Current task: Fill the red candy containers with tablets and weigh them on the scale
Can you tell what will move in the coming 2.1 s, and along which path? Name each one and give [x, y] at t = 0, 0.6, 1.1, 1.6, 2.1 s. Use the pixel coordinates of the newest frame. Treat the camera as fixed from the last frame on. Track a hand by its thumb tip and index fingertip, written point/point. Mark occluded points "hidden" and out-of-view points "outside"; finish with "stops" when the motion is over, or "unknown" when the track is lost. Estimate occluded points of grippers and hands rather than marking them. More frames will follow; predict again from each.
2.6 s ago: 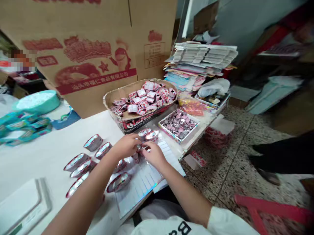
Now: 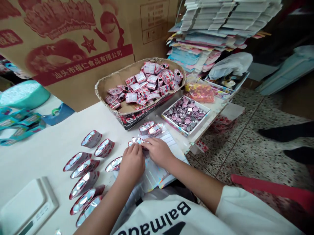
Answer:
red strawberry-print candy container: [138, 142] [140, 142] [142, 144] [144, 145] [145, 147]
left hand: [141, 154]/[143, 146] [142, 153]/[144, 149] [137, 142]/[140, 142] [138, 142]/[136, 145] [136, 143]/[136, 146]
right hand: [145, 147]/[139, 145] [147, 147]/[140, 146] [152, 146]/[149, 139] [149, 152]/[142, 145] [145, 151]/[141, 144]

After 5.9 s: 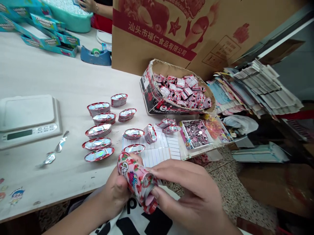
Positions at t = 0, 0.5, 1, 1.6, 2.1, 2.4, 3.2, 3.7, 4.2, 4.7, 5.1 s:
red strawberry-print candy container: [137, 182] [139, 170] [143, 177] [146, 183] [145, 174] [146, 176] [149, 170] [149, 173] [149, 173] [153, 171] [154, 175]
right hand: [155, 186]/[148, 176] [157, 172]/[153, 173] [157, 174]/[159, 176] [159, 185]/[163, 187] [156, 178]/[160, 170] [152, 182]/[149, 154] [150, 191]/[147, 156] [150, 194]/[146, 168] [150, 191]/[144, 170] [153, 188]/[153, 153] [153, 192]/[150, 163]

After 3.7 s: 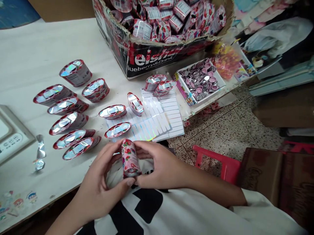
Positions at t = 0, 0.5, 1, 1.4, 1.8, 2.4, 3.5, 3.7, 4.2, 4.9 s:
red strawberry-print candy container: [130, 159] [131, 158] [135, 154] [137, 158] [139, 155] [140, 155] [145, 154] [148, 155] [146, 152] [133, 147]
left hand: [128, 174]/[123, 143] [130, 170]/[126, 139] [136, 172]/[130, 140] [137, 177]/[132, 144] [137, 170]/[135, 139] [138, 171]/[140, 140] [140, 164]/[140, 139] [145, 167]/[145, 140] [144, 159]/[141, 136] [141, 159]/[131, 139]
right hand: [133, 182]/[124, 156] [133, 177]/[125, 156] [136, 174]/[134, 132] [138, 177]/[132, 146] [139, 172]/[134, 141] [140, 173]/[142, 131] [146, 170]/[144, 134] [148, 169]/[144, 137] [148, 160]/[143, 133] [145, 158]/[140, 158]

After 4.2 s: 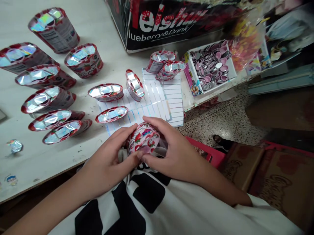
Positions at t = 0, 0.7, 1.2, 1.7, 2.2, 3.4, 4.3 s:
red strawberry-print candy container: [144, 142] [129, 135] [125, 139] [126, 142] [127, 154] [130, 158] [130, 159]
left hand: [141, 150]/[139, 124] [138, 150]/[127, 125] [137, 149]/[120, 116] [137, 154]/[123, 127] [141, 173]/[120, 140] [143, 171]/[127, 146] [144, 180]/[123, 146]
right hand: [145, 151]/[142, 121] [142, 149]/[136, 148] [145, 147]/[139, 149] [146, 152]/[139, 150] [154, 158]/[149, 159] [156, 167]/[149, 165] [158, 173]/[145, 163]

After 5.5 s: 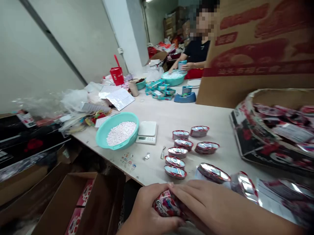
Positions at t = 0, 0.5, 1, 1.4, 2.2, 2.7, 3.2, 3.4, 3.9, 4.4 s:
red strawberry-print candy container: [168, 204] [144, 194] [174, 192] [182, 186] [194, 184] [195, 191] [196, 193] stops
left hand: [184, 229]/[175, 190] [154, 202]/[153, 181] [180, 205]/[184, 189] [188, 198]/[188, 177] [185, 185]/[201, 181] [187, 194]/[196, 188] [191, 197]/[197, 189] [190, 196]/[197, 190] [188, 193]/[198, 187] [191, 193]/[198, 187]
right hand: [185, 210]/[168, 191] [157, 203]/[145, 185] [184, 211]/[174, 182] [208, 201]/[199, 193] [205, 189]/[197, 178] [208, 199]/[199, 181] [200, 199]/[201, 185] [199, 196]/[200, 185] [199, 194]/[199, 188] [201, 192]/[197, 184]

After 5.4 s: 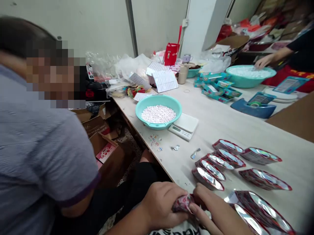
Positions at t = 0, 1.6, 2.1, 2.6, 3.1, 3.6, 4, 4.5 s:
red strawberry-print candy container: [184, 204] [176, 150] [176, 150] [177, 151] [179, 158] [191, 156] [189, 170] [198, 181]
left hand: [193, 216]/[188, 195] [175, 149]/[173, 152] [174, 149]/[172, 149] [176, 150]/[172, 151] [176, 155]/[176, 158] [191, 157]/[191, 159] [188, 167]/[184, 174] [194, 177]/[194, 185]

